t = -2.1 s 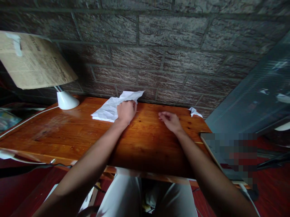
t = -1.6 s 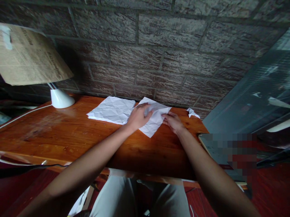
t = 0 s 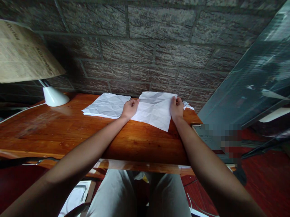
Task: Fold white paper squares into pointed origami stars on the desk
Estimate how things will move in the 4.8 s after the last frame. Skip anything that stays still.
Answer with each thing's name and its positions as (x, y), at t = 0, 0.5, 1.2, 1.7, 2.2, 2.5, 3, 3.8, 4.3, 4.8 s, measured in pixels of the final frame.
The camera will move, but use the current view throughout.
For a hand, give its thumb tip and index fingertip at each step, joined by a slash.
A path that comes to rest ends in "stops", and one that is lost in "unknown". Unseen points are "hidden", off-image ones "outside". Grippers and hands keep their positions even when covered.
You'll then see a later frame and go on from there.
creased white paper square: (154, 110) (151, 109) (154, 124) (155, 115) (150, 115) (151, 116) (149, 117) (155, 113) (146, 104) (147, 105)
left hand: (139, 99)/(138, 106) (136, 97)/(135, 104) (147, 105)/(138, 111) (142, 99)/(139, 102) (137, 95)/(136, 103) (138, 94)/(136, 105) (136, 97)/(132, 107) (147, 105)/(144, 109) (138, 98)/(136, 100) (137, 98)/(134, 97)
right hand: (174, 95)/(171, 98) (171, 99)/(169, 105) (159, 102)/(158, 106) (170, 96)/(169, 105) (167, 95)/(165, 106) (167, 96)/(166, 105) unknown

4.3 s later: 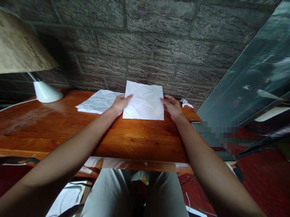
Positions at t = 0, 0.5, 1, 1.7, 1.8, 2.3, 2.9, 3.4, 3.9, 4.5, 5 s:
creased white paper square: (144, 101) (146, 101) (149, 104) (148, 103) (148, 102) (148, 102) (147, 108) (145, 111) (146, 110) (147, 97) (150, 101)
left hand: (136, 94)/(134, 96) (135, 94)/(132, 94) (141, 102)/(139, 96) (139, 103)/(137, 99) (138, 102)/(136, 98) (137, 103)/(135, 98) (133, 100)/(132, 97) (137, 104)/(136, 100) (132, 102)/(131, 100) (134, 93)/(134, 97) (136, 97)/(131, 88)
right hand: (161, 98)/(164, 96) (160, 100)/(160, 96) (159, 103)/(159, 97) (160, 105)/(160, 101) (159, 105)/(160, 101) (158, 104)/(159, 100) (162, 102)/(163, 100) (158, 106)/(158, 104) (159, 104)/(160, 101) (160, 96)/(160, 100) (163, 96)/(169, 92)

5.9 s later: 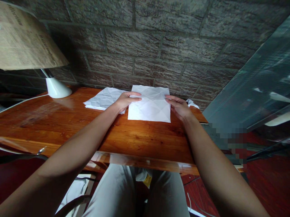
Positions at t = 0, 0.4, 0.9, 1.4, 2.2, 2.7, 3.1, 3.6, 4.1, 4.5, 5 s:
creased white paper square: (150, 103) (150, 105) (148, 105) (153, 102) (151, 103) (151, 112) (147, 114) (153, 109) (153, 114) (152, 115) (157, 107)
right hand: (165, 100)/(166, 97) (164, 102)/(165, 96) (163, 100)/(166, 97) (169, 94)/(171, 95) (166, 95)/(167, 98) (163, 101)/(164, 102) (157, 104)/(157, 104) (163, 97)/(164, 100) (161, 100)/(161, 101) (157, 104)/(157, 103) (165, 94)/(166, 97)

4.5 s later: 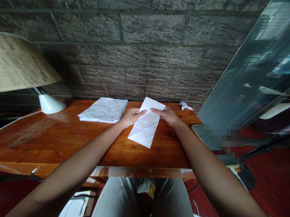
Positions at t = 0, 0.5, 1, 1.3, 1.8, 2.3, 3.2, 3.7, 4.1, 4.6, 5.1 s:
creased white paper square: (147, 122) (150, 113) (152, 111) (150, 110) (142, 116) (140, 114) (134, 112) (133, 110) (132, 111) (143, 103) (144, 108)
left hand: (149, 111)/(146, 116) (150, 114)/(148, 117) (151, 113)/(149, 118) (150, 111)/(148, 115) (142, 103)/(142, 106) (138, 99)/(139, 105) (133, 97)/(131, 99) (130, 97)/(129, 98) (129, 96)/(128, 99) (140, 105)/(140, 106) (142, 111)/(141, 110)
right hand: (150, 110)/(151, 109) (157, 100)/(159, 102) (165, 96)/(167, 100) (161, 98)/(163, 102) (149, 111)/(150, 112) (146, 118)/(148, 119) (144, 122)/(148, 124) (144, 124)/(148, 125) (144, 126)/(147, 125) (148, 117)/(150, 117) (151, 113)/(154, 110)

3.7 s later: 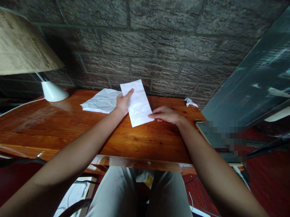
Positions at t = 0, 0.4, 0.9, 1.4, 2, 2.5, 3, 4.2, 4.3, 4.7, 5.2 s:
creased white paper square: (137, 103) (136, 103) (148, 96) (148, 102) (146, 101) (139, 98) (139, 101) (150, 95) (150, 96) (150, 101) (145, 99)
left hand: (135, 89)/(133, 91) (134, 88)/(132, 91) (145, 98)/(144, 100) (146, 105)/(145, 103) (146, 104)/(145, 101) (139, 90)/(138, 93) (133, 89)/(135, 91) (146, 104)/(145, 104) (146, 104)/(144, 104) (144, 101)/(143, 101) (139, 96)/(138, 96)
right hand: (148, 118)/(151, 119) (148, 119)/(150, 119) (152, 111)/(154, 111) (155, 107)/(158, 104) (153, 109)/(155, 106) (150, 112)/(152, 110) (150, 114)/(152, 112) (157, 104)/(158, 103) (157, 103)/(158, 103) (154, 104)/(157, 104) (152, 106)/(154, 107)

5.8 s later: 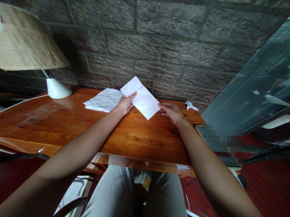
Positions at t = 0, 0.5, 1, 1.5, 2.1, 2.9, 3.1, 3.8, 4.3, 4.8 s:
creased white paper square: (141, 98) (141, 98) (143, 106) (152, 116) (154, 117) (151, 118) (151, 118) (153, 119) (151, 117) (150, 114)
left hand: (137, 92)/(136, 91) (136, 92)/(135, 90) (140, 91)/(139, 94) (152, 105)/(151, 102) (152, 108)/(151, 103) (153, 108)/(152, 103) (153, 105)/(151, 101) (153, 108)/(153, 104) (152, 106)/(151, 102) (152, 102)/(151, 101)
right hand: (156, 105)/(157, 106) (153, 109)/(156, 109) (153, 117)/(151, 115) (153, 107)/(152, 107) (153, 106)/(152, 106) (152, 107)/(153, 106) (153, 105)/(153, 105) (154, 103)/(154, 105) (152, 108)/(152, 106) (152, 106)/(151, 104)

